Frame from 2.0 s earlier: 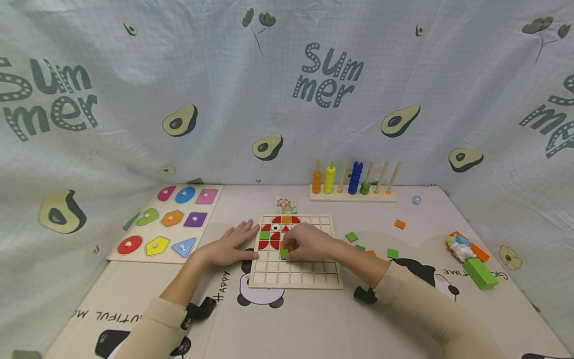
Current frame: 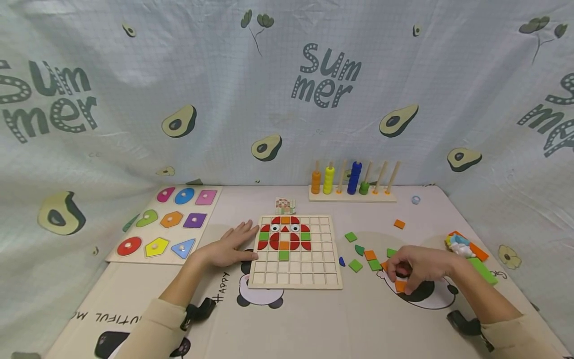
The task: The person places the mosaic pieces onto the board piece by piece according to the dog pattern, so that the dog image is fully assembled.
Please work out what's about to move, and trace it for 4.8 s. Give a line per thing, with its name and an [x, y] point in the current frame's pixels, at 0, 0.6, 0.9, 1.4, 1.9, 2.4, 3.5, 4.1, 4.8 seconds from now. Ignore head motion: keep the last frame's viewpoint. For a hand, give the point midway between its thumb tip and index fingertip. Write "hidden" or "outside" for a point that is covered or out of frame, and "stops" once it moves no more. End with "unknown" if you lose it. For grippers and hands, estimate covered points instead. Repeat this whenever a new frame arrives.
orange square tile: [401, 286] [381, 263] [345, 242] [306, 244] [296, 254] stops
orange square tile: [399, 224] [399, 224] [399, 224] [399, 224] [399, 224] [399, 224] hidden [397, 224] [355, 219]
right hand: [396, 287] [376, 260] [342, 242] [304, 245] [293, 255] [292, 258] [359, 210] [391, 225] [349, 221]

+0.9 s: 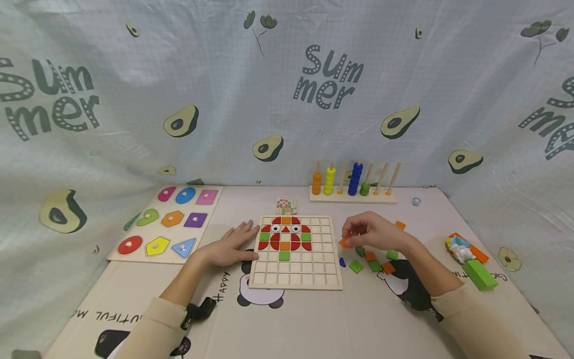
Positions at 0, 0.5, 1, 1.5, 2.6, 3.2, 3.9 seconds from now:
orange square tile: [345, 243] [307, 245] [297, 254] stops
orange square tile: [400, 225] [400, 225] [400, 225] [400, 225] hidden [397, 226] [356, 220]
right hand: [343, 243] [304, 245] [294, 255] [292, 258] [360, 211] [391, 226] [350, 222]

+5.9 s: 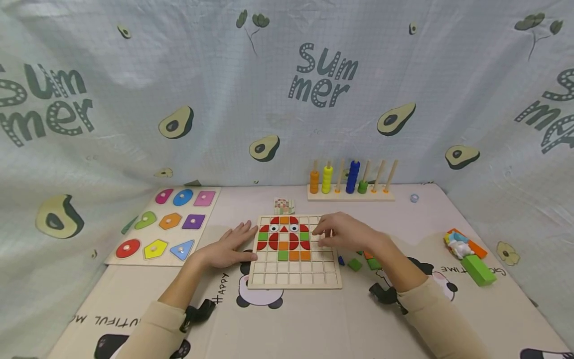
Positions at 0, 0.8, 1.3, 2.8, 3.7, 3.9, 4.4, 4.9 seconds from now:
teal quarter-circle tile: hidden [358, 249] [358, 246] [315, 254] stops
small blue curved tile: [341, 261] [341, 261] [341, 261] [341, 261] [341, 261] [341, 260] [343, 255] [333, 249]
right hand: [312, 242] [353, 248] [354, 248] [312, 259] [331, 261] [335, 263] [338, 260] [328, 251]

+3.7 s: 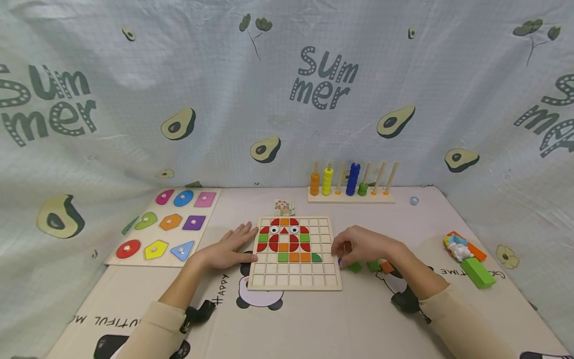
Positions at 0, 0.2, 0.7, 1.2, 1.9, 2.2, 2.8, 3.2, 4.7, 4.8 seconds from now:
small blue curved tile: [340, 262] [341, 261] [343, 257] [333, 251] [327, 258] stops
green square tile: [349, 238] [349, 238] [349, 238] [349, 238] [349, 238] [349, 238] [349, 238] [349, 238] [283, 266] [283, 267]
right hand: [331, 262] [336, 265] [338, 261] [328, 253] [323, 261] [323, 261] [328, 245] [345, 227] [279, 269] [277, 271]

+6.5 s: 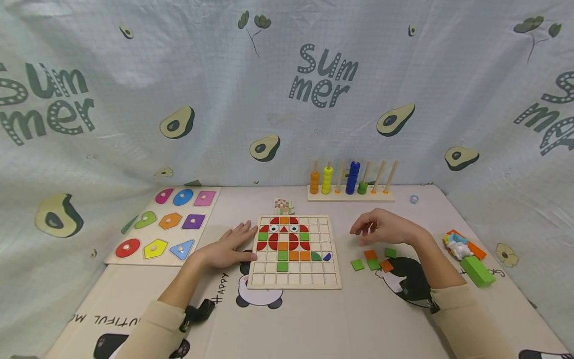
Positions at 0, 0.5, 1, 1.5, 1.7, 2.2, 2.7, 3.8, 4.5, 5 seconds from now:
orange square tile: [370, 255] [369, 253] [369, 253] [332, 237] [308, 246] [294, 264] stops
orange square tile: [387, 265] [387, 265] [387, 265] [387, 265] [387, 265] [387, 265] [387, 265] [387, 265] [385, 264] [377, 250]
right hand: [352, 240] [366, 255] [365, 254] [327, 237] [305, 245] [288, 263] [286, 265] [360, 246] [380, 265] [371, 252]

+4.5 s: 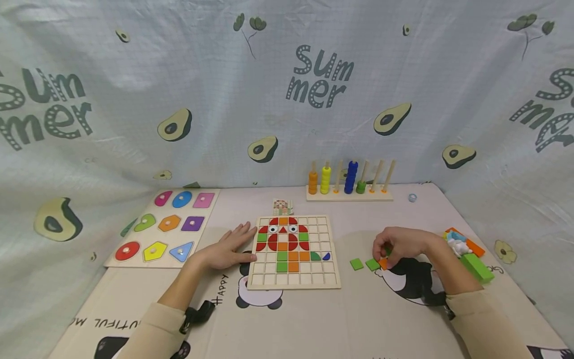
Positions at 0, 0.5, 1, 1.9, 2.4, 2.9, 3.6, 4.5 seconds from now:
orange square tile: [384, 263] [375, 249] [354, 234] [305, 264] stops
right hand: [379, 264] [370, 251] [348, 234] [299, 262] [298, 266] [299, 255] [370, 237] [380, 246]

